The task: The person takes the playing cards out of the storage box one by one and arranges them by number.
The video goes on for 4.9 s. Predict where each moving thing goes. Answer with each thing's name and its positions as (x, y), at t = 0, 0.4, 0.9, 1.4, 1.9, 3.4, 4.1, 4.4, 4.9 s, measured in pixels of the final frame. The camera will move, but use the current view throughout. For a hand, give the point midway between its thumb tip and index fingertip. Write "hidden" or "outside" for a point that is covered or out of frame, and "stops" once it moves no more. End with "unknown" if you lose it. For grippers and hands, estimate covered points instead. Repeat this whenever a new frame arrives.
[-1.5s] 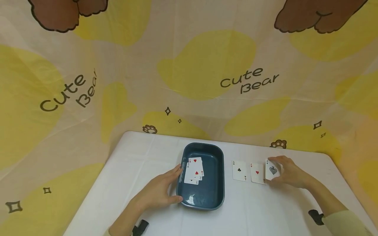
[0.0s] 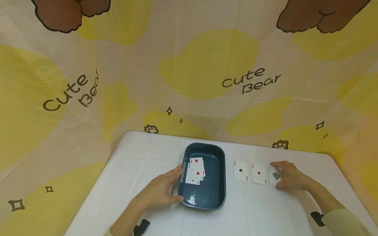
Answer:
right hand: (272, 176) (273, 170) (265, 165) (251, 162) (236, 162) (198, 167) (195, 168) stops

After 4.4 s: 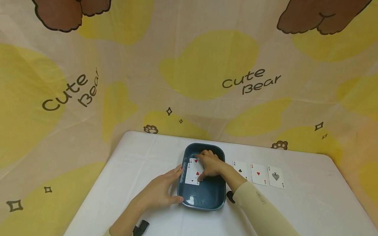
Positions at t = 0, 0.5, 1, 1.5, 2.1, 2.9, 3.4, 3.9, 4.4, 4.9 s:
two of hearts playing card: (197, 167) (197, 168) (197, 168) (196, 168) (197, 169) (198, 165) (205, 163) (218, 164) (235, 167) (245, 180)
right hand: (194, 168) (193, 169) (193, 170) (192, 169) (192, 170) (193, 166) (201, 164) (213, 164) (231, 168) (240, 181)

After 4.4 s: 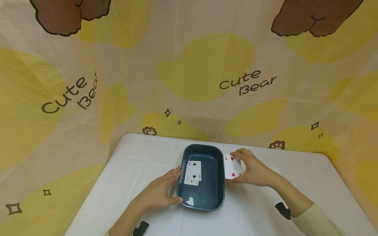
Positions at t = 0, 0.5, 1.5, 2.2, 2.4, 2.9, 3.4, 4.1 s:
two of hearts playing card: (233, 167) (243, 180) (242, 196) stops
right hand: (229, 168) (239, 181) (237, 198) (236, 197) (236, 197) (236, 193) (237, 176) (220, 168)

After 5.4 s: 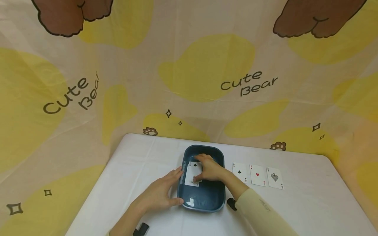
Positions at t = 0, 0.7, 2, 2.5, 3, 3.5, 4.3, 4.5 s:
two of clubs playing card: (195, 172) (195, 171) (194, 170) (197, 165) (207, 165) (222, 164) (251, 177) (257, 182)
right hand: (191, 169) (192, 172) (191, 170) (195, 166) (205, 166) (220, 166) (249, 179) (254, 185)

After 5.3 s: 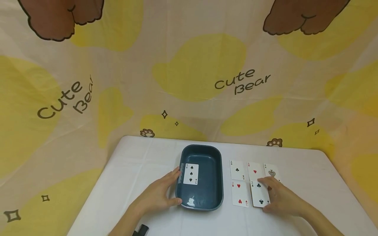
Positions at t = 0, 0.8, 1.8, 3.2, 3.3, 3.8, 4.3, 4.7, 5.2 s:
right hand: (257, 197) (257, 199) (249, 176) (194, 168) (191, 168) (187, 172) (188, 174) stops

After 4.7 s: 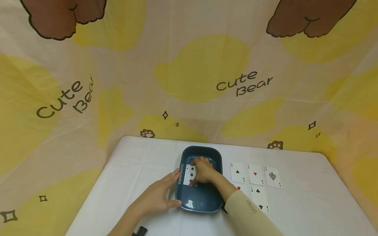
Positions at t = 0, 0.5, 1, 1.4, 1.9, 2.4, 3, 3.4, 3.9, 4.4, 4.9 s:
three of spades playing card: (191, 175) (191, 175) (191, 176) (191, 175) (191, 175) (191, 176) (191, 176) (193, 174) (202, 173) (216, 178) (231, 190)
right hand: (188, 176) (188, 176) (188, 177) (188, 176) (187, 175) (187, 177) (187, 177) (188, 174) (197, 175) (211, 179) (227, 192)

